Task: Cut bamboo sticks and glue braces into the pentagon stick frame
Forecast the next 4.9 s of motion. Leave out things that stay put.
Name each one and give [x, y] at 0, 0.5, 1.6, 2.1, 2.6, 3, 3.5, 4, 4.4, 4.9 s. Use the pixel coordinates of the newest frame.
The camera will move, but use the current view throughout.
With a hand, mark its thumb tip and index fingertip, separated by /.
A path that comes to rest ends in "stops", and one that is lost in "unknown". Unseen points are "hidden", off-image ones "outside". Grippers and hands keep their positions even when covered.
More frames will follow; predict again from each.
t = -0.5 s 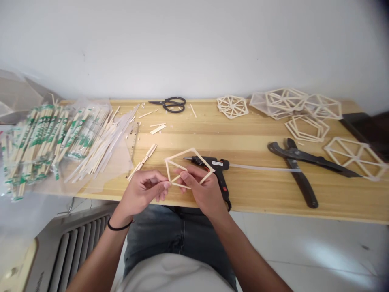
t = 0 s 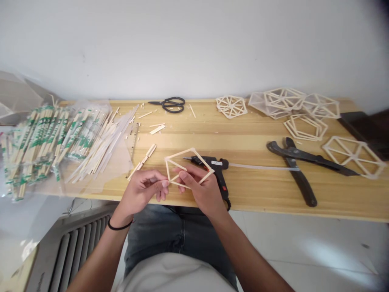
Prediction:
pentagon bamboo stick frame with partial braces: [187, 170] [191, 189] [187, 168] stops
right hand: [177, 171]/[171, 172] [178, 170]/[172, 175] [172, 179]/[174, 177] [172, 179]/[174, 178] [172, 177]/[173, 181] [173, 176]/[172, 181] [182, 170]/[174, 174] [184, 169]/[176, 173] [182, 170]/[178, 174] [183, 169]/[181, 175]

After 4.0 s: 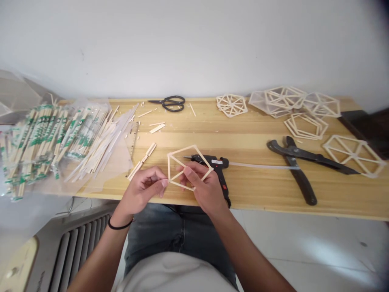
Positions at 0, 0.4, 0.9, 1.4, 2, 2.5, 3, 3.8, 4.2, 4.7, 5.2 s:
left hand: [168, 181]/[163, 189] [169, 180]/[163, 190] [170, 181]/[164, 190] [170, 181]/[164, 190] [171, 181]/[165, 189] [169, 181]/[164, 189] [171, 182]/[165, 190] [170, 182]/[166, 190] [171, 184]/[167, 190] [168, 178]/[165, 184] [160, 174]/[170, 173]
right hand: [184, 168]/[176, 172] [182, 169]/[178, 173] [183, 168]/[181, 174] [183, 168]/[176, 173] [184, 166]/[178, 173] [183, 167]/[178, 174] [183, 167]/[178, 174] [183, 167]/[177, 174] [183, 168]/[178, 174] [183, 168]/[178, 175] [178, 172]/[173, 180]

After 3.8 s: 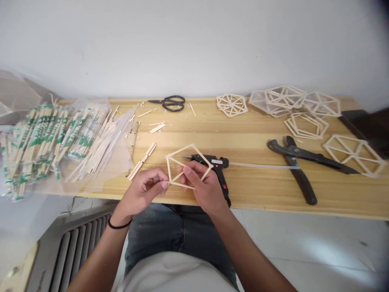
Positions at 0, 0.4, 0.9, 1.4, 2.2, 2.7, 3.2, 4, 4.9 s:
pentagon bamboo stick frame with partial braces: [187, 166] [187, 166] [188, 166] [182, 171] [181, 171] [181, 171] [185, 169] [181, 168] [182, 170]
left hand: [171, 182]/[166, 189] [171, 183]/[167, 189] [168, 177]/[166, 183] [160, 174]/[170, 173] [169, 180]/[177, 173] [168, 179]/[172, 175] [170, 176]/[167, 181] [169, 178]/[162, 185] [169, 176]/[163, 182]
right hand: [183, 167]/[178, 174] [183, 167]/[178, 173] [184, 167]/[179, 174] [178, 171]/[173, 179] [177, 172]/[170, 180] [176, 173]/[169, 178] [180, 169]/[170, 172] [179, 169]/[170, 175] [177, 174]/[168, 175]

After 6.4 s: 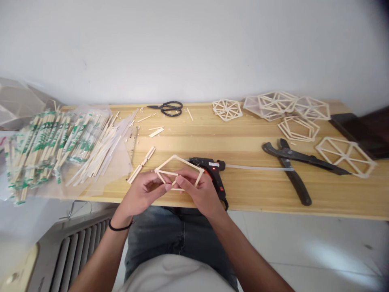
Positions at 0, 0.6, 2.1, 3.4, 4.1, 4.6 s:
pentagon bamboo stick frame with partial braces: [178, 174] [175, 173] [168, 166] [169, 165] [176, 167] [176, 168]
black hot glue gun: [210, 167] [210, 167] [210, 166] [221, 164] [215, 169] [216, 171]
left hand: [172, 187]/[171, 188] [169, 185]/[168, 188] [165, 179]/[162, 184] [167, 178]/[165, 181] [166, 176]/[165, 186] [172, 180]/[167, 186]
right hand: [174, 176]/[168, 184] [175, 178]/[170, 174] [209, 177]/[223, 175] [204, 164]/[202, 169] [189, 175]/[196, 173] [188, 177]/[194, 174]

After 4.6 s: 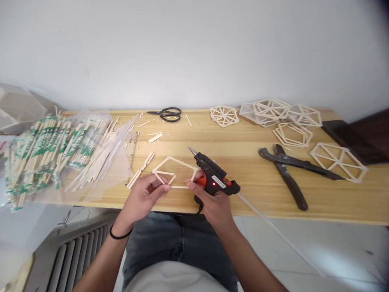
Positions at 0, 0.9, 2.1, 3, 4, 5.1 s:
pentagon bamboo stick frame with partial braces: [175, 174] [177, 170] [192, 171] [171, 170] [171, 174] [168, 173]
black hot glue gun: [215, 176] [212, 174] [249, 173] [237, 199] [185, 197] [185, 200]
left hand: [172, 185]/[167, 191] [171, 186]/[169, 188] [166, 167]/[168, 175] [158, 175]/[159, 179] [153, 177]/[158, 181] [153, 177]/[157, 176]
right hand: [188, 182]/[193, 179] [190, 177]/[191, 178] [212, 171]/[208, 170] [208, 191]/[206, 192] [185, 201]/[193, 212] [187, 200]/[194, 211]

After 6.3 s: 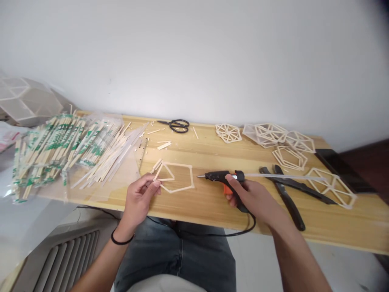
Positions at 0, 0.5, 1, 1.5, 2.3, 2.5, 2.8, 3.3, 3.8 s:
pentagon bamboo stick frame with partial braces: [174, 178] [172, 178] [171, 178] [171, 178] [172, 178] [172, 179] [172, 178] [179, 188] [188, 193]
short bamboo brace stick: hidden hidden hidden hidden hidden hidden hidden [188, 183] [182, 201]
left hand: [159, 180]/[162, 185] [158, 179]/[158, 189] [157, 178]/[158, 188] [156, 178]/[157, 186] [157, 178]/[157, 187] [157, 178]/[157, 187] [158, 178]/[157, 189] [165, 184]/[166, 190] [171, 186]/[169, 197]
right hand: [225, 173]/[230, 196] [178, 141]/[176, 144] [156, 146]/[156, 139] [161, 134]/[159, 132] [214, 115]/[207, 117] [219, 127]/[218, 126] [213, 129]/[214, 129] [192, 175]/[191, 176] [185, 191]/[183, 192]

